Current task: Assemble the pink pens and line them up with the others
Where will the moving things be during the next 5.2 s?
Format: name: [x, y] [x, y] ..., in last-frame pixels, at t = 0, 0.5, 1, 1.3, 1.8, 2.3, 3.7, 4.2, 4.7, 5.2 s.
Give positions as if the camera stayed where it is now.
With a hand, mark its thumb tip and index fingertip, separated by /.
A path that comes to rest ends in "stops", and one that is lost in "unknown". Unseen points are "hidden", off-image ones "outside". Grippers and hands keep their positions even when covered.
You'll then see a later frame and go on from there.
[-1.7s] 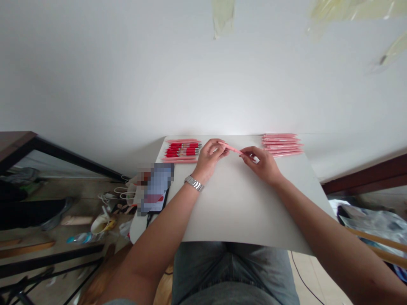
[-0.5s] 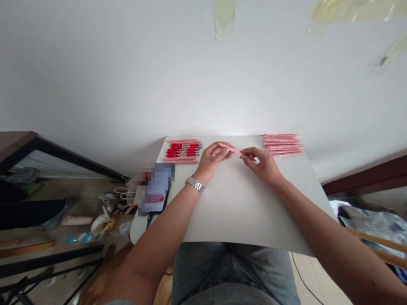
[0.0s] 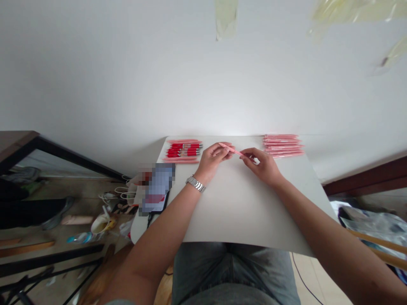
left hand: [230, 148]/[231, 146] [222, 143]/[222, 143] [223, 144]/[224, 143] [223, 144]/[225, 143] [222, 143]/[222, 143] stops

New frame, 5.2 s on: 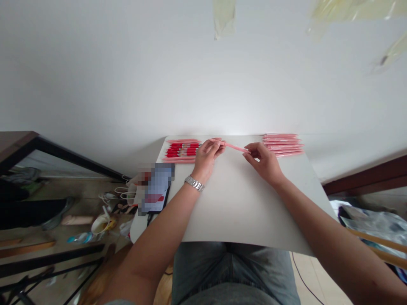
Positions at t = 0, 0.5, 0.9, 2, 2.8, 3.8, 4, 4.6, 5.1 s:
pink pen: [230, 146] [230, 146] [230, 147] [231, 147] [231, 147] [233, 147] [233, 148] [233, 147] [241, 149]
left hand: [220, 142]/[220, 143] [220, 142]/[221, 143] [221, 142]/[221, 143] [222, 142]/[224, 142] [222, 142]/[222, 143] [217, 140]/[223, 141] [217, 140]/[223, 142] [216, 139]/[223, 140] [228, 148]/[228, 149]
right hand: [244, 154]/[246, 151] [245, 153]/[245, 152] [244, 155]/[247, 152] [246, 152]/[246, 155] [245, 152]/[246, 152] [246, 153]/[246, 154] [245, 152]/[246, 155] [244, 155]/[245, 151] [254, 147]/[253, 148]

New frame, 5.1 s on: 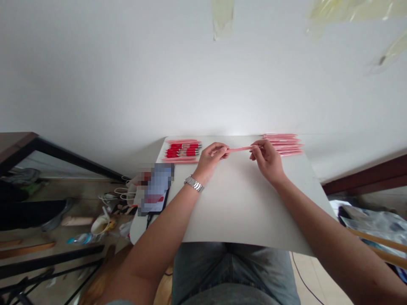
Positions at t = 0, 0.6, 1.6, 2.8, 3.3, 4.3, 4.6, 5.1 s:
pink pen: [240, 149] [245, 156] [243, 158] stops
left hand: [227, 148]/[228, 149] [241, 164]/[241, 160] [242, 164]/[242, 163] [242, 164]/[240, 161] stops
right hand: [253, 147]/[253, 148] [255, 146]/[253, 146] [248, 151]/[252, 140] [245, 154]/[248, 140] [246, 154]/[251, 139] [246, 153]/[250, 142] [245, 153]/[250, 142] [245, 153]/[251, 138]

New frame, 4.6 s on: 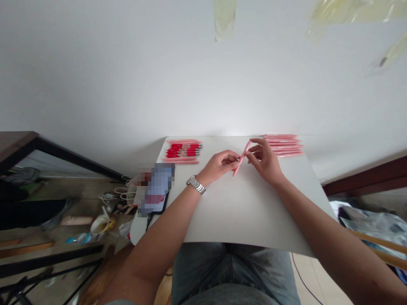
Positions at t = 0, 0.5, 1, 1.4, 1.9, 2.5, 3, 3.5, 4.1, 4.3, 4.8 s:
pink pen: [242, 158] [242, 158] [241, 156] [242, 151] [241, 147] [245, 149] [249, 150] [252, 148] [247, 158] stops
left hand: [242, 164]/[241, 162] [242, 164]/[240, 161] [240, 162]/[240, 158] [237, 157]/[237, 154] [232, 152]/[233, 149] [235, 156]/[235, 153] stops
right hand: [246, 153]/[250, 142] [246, 154]/[251, 139] [247, 154]/[254, 136] [247, 153]/[255, 136] [250, 150]/[253, 141] [246, 152]/[247, 152] [250, 152]/[249, 152] [252, 151]/[251, 150] [242, 159]/[239, 155] stops

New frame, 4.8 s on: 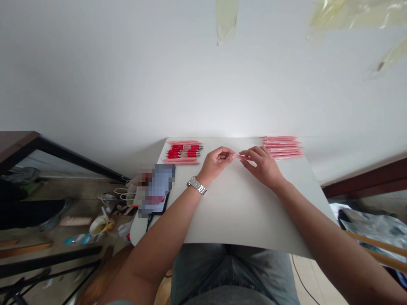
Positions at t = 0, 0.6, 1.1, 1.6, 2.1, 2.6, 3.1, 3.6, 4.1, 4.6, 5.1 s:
pink pen: [249, 158] [249, 156] [257, 151] [281, 143] [285, 142] [284, 143] hidden hidden hidden hidden hidden
left hand: [236, 157]/[234, 155] [236, 157]/[234, 155] [230, 151]/[229, 152] [229, 150]/[229, 153] [229, 150]/[230, 152] [229, 150]/[230, 152] [229, 150]/[230, 153] [229, 150]/[229, 153] [230, 151]/[229, 154] [230, 150]/[229, 154] [228, 147]/[227, 150]
right hand: [243, 160]/[240, 155] [245, 159]/[241, 156] [254, 153]/[249, 150] [272, 145]/[267, 139] [277, 145]/[273, 141] [277, 145]/[272, 143] [270, 144]/[270, 146] [251, 155]/[257, 158] [248, 155]/[255, 159] [248, 155]/[254, 160] [245, 159]/[250, 162]

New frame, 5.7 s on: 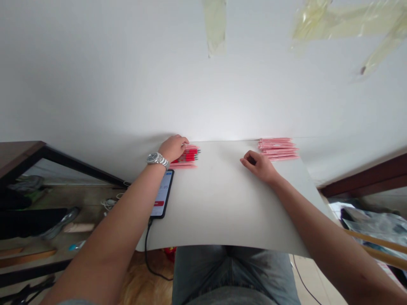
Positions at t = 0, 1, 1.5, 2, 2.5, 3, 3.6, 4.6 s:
pink pen: [182, 146] [182, 143] [197, 140] [220, 151] [226, 156] [226, 158] [228, 158] [234, 161]
left hand: [184, 146]/[189, 146] [183, 144]/[184, 144] [201, 140]/[201, 139] [222, 147]/[219, 148] [227, 154]/[225, 154] [227, 156]/[226, 155] [228, 156]/[228, 157] [222, 152]/[226, 150]
right hand: [242, 161]/[247, 164] [241, 161]/[246, 164] [242, 161]/[247, 164] [241, 161]/[248, 164] [241, 161]/[247, 164] [243, 159]/[249, 163] [235, 167]/[235, 167] [236, 166]/[234, 166]

